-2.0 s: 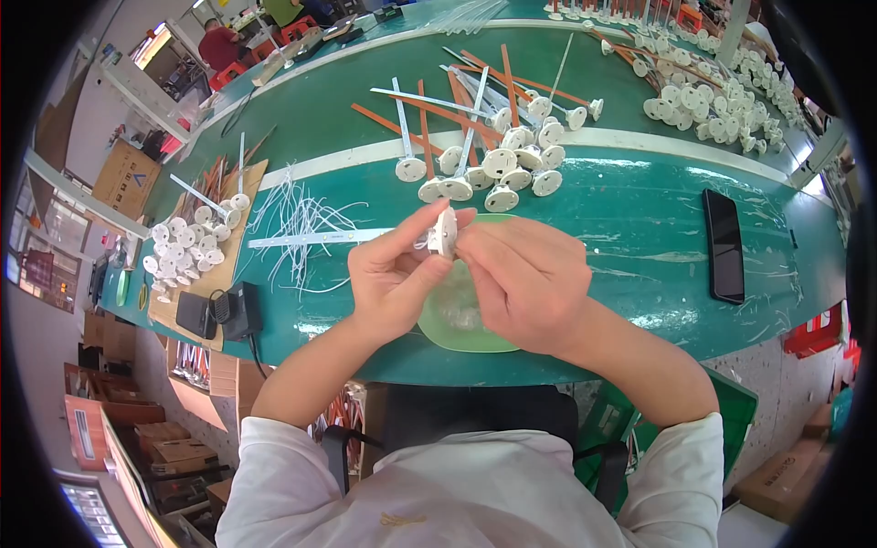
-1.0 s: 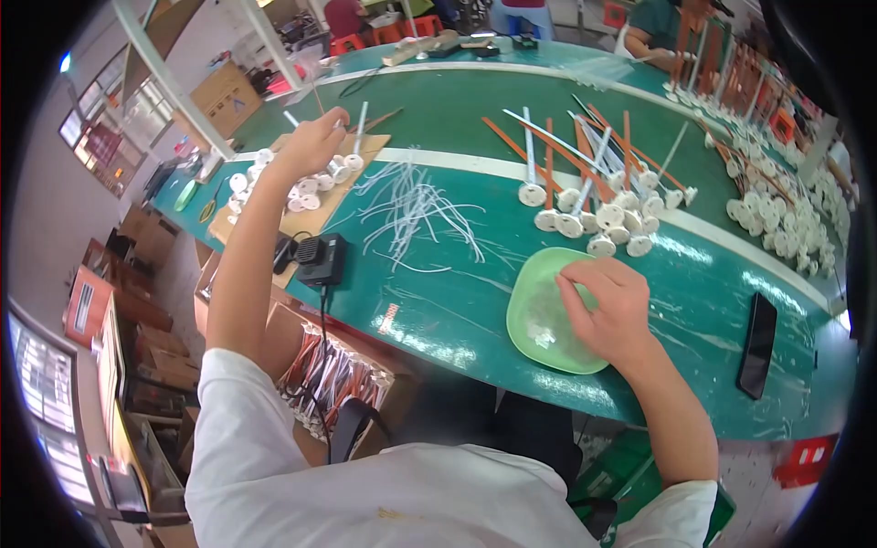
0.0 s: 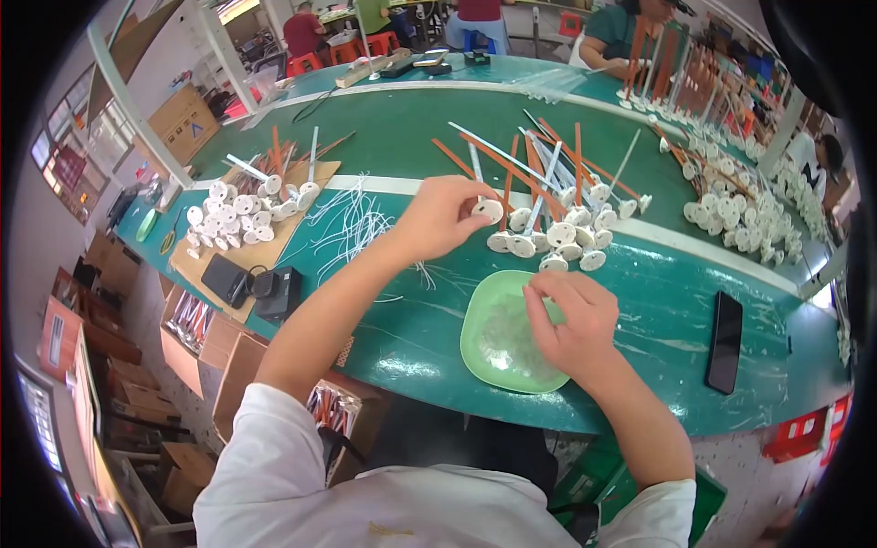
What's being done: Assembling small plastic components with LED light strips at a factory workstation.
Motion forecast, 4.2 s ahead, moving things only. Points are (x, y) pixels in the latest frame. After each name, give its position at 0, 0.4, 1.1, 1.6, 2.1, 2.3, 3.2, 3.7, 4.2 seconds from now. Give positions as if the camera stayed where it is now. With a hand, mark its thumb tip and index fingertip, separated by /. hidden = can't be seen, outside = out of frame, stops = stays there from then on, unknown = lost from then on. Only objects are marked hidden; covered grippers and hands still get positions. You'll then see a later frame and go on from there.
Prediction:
LED strip with round white base: (486, 210) (527, 272) (512, 284) (517, 270) (509, 274) (504, 277) (481, 263) (512, 261) (517, 283)
left hand: (489, 224)/(497, 200) (523, 284)/(540, 244) (518, 302)/(537, 233) (515, 286)/(541, 238) (519, 281)/(524, 268) (521, 286)/(526, 271) (517, 280)/(514, 265) (506, 276)/(526, 214) (524, 308)/(541, 243)
right hand: (537, 290)/(541, 283) (537, 287)/(542, 267) (532, 297)/(532, 282) (539, 285)/(540, 268) (543, 334)/(540, 324) (538, 318)/(535, 307) (533, 291)/(531, 284) (549, 292)/(547, 285) (545, 301)/(543, 290)

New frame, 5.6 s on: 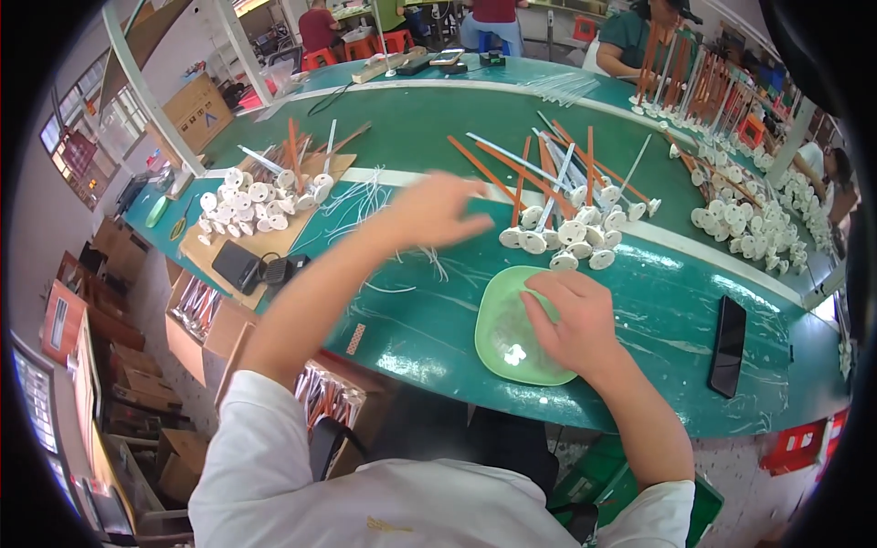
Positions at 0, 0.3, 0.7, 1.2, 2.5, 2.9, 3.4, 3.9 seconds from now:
LED strip with round white base: (513, 237) (504, 226) (478, 192) (537, 267) (531, 282) (526, 273) (530, 285) (528, 261)
left hand: (481, 222)/(482, 193) (508, 255)/(516, 234) (489, 203)/(488, 190) (543, 284)/(559, 236) (537, 294)/(570, 233) (537, 286)/(563, 214) (530, 296)/(572, 232) (542, 263)/(557, 245)
right hand: (536, 299)/(538, 287) (534, 305)/(536, 298) (542, 297)/(542, 288) (550, 291)/(561, 268) (551, 292)/(553, 275) (547, 295)/(551, 266) (543, 302)/(549, 271) (531, 327)/(524, 294)

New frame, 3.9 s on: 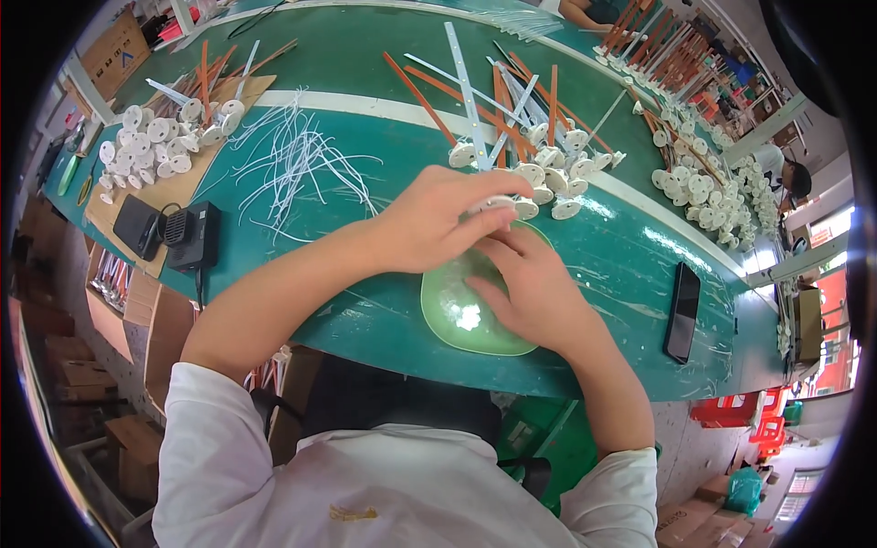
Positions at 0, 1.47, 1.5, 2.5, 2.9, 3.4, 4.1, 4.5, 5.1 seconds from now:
LED strip with round white base: (493, 207) (462, 191) (460, 187) (518, 209) (509, 227) (517, 216) (229, 79) hidden hidden
left hand: (506, 209)/(526, 188) (502, 224)/(509, 191) (499, 220)/(506, 187) (511, 238)/(543, 165) (506, 257)/(541, 207) (511, 245)/(548, 200) (265, 84)/(267, 79) (226, 105)/(223, 85) (456, 163)/(463, 140)
right hand: (483, 281)/(476, 243) (524, 224)/(518, 218) (525, 224)/(520, 217) (537, 237)/(538, 227) (520, 254)/(529, 240) (529, 242)/(536, 231) (506, 240)/(510, 236) (497, 245)/(503, 245) (514, 229)/(523, 220)

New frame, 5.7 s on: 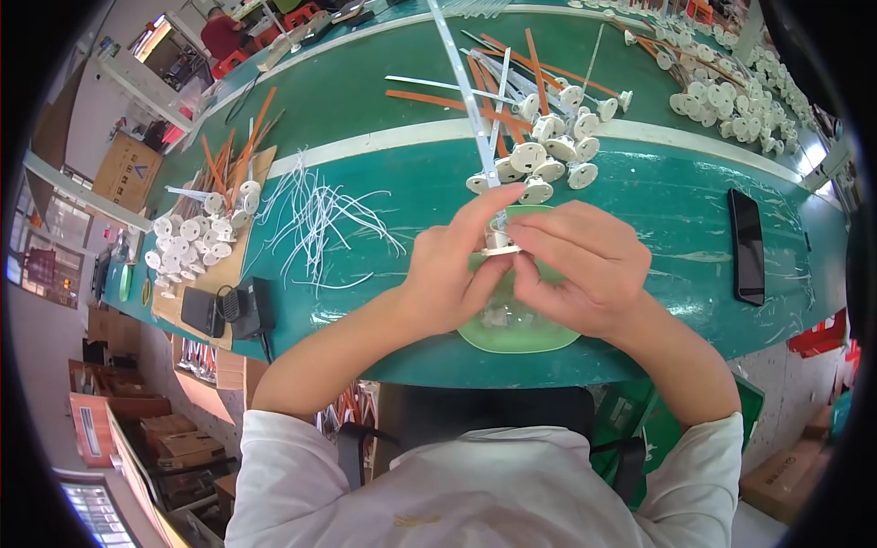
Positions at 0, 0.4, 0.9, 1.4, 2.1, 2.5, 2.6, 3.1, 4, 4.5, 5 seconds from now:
LED strip with round white base: (499, 242) (497, 235) (480, 199) (471, 195) (463, 199) (466, 190) (483, 195) (496, 211) (497, 222) (502, 227) (502, 229)
left hand: (510, 256)/(518, 186) (519, 247)/(528, 195) (491, 198)/(496, 181) (501, 212)/(500, 189) (505, 218)/(490, 189) (457, 208)/(478, 131) (477, 214)/(491, 134) (510, 241)/(515, 162) (506, 253)/(518, 181) (510, 257)/(522, 186) (508, 253)/(526, 184)
right hand: (527, 251)/(522, 231) (532, 239)/(525, 220) (527, 270)/(518, 257) (525, 252)/(532, 231) (529, 226)/(526, 219) (559, 212)/(554, 207) (557, 217)/(552, 212) (545, 237)/(535, 228) (544, 238)/(535, 227) (540, 244)/(532, 236) (537, 245)/(532, 240)

